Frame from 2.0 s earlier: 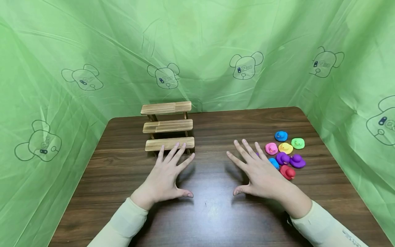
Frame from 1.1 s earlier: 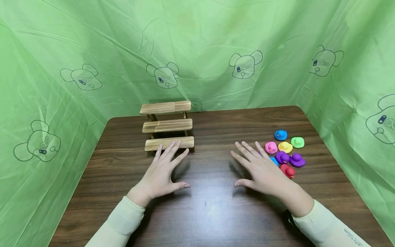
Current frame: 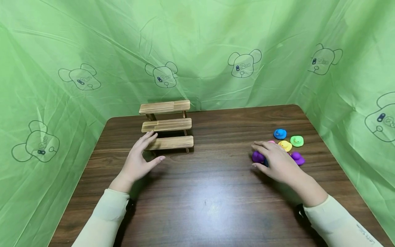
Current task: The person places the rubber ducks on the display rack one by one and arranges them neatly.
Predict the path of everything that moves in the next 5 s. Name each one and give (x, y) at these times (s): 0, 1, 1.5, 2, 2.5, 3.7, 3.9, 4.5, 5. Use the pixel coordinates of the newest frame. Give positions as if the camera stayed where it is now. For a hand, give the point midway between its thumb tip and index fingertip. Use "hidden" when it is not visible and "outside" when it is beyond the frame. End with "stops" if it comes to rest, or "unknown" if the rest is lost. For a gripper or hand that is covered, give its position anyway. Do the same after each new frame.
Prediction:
purple rubber duck: (258, 157) (258, 157) (258, 157) (258, 158) (258, 158) (233, 145) (223, 142) (195, 140) (179, 141)
left hand: (159, 147) (139, 145) (141, 146) (144, 145) stops
right hand: (252, 156) (260, 154) (260, 157) (260, 160) (259, 160) (232, 146) (221, 144) (192, 141) (175, 143)

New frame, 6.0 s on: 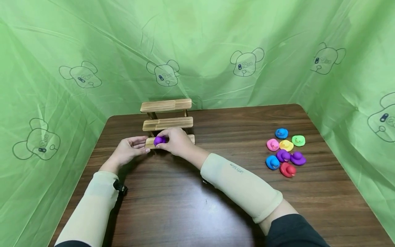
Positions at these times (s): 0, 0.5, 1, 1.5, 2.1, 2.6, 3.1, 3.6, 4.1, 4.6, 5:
right hand: (154, 143) (151, 143) (151, 143) (150, 143) (153, 143) (166, 140) (187, 136) (215, 131) (235, 130) (255, 130) (270, 135)

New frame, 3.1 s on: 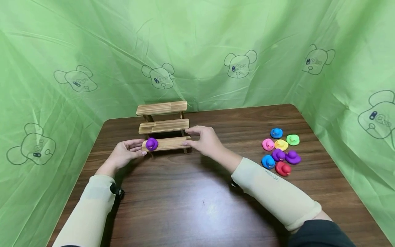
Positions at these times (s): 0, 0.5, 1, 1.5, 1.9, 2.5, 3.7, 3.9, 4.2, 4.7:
pink rubber duck: (268, 145) (268, 145) (268, 145) (268, 145) (268, 145) (268, 145) (267, 144) (267, 142) (265, 141) (252, 136)
right hand: (183, 138) (211, 132) (230, 130) (250, 131) (264, 135) (268, 139) (267, 143) (267, 142) (265, 140) (252, 135)

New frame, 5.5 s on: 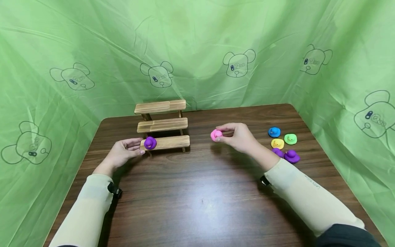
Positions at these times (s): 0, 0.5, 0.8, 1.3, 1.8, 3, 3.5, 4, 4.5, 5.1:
pink rubber duck: (216, 135) (199, 138) (189, 140) (178, 141) (172, 141) (164, 143) stops
right hand: (215, 135) (197, 138) (186, 140) (175, 142) (167, 142) (159, 144) (160, 143) (166, 142) (185, 137) (213, 134)

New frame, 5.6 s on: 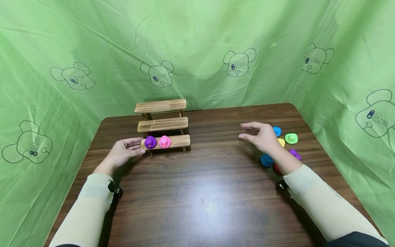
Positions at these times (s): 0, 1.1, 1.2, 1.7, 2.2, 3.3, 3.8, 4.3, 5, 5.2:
green rubber duck: (291, 139) (291, 139) (291, 139) (291, 138) (290, 136) (245, 127) (215, 132) (203, 135) (184, 137) (181, 140)
right hand: (240, 131) (289, 133) (290, 134) (290, 137) (290, 134) (245, 126) (213, 132) (200, 135) (181, 138) (178, 140)

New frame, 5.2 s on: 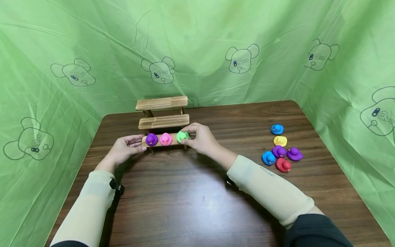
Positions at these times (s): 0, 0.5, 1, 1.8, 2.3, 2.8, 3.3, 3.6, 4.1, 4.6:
blue rubber duck: (277, 129) (277, 129) (277, 129) (277, 129) (277, 129) (277, 129) (277, 128) (277, 128) (272, 125) (245, 122)
right hand: (179, 138) (177, 137) (177, 138) (226, 123) (260, 119) (276, 122) (276, 127) (275, 128) (271, 123) (242, 122)

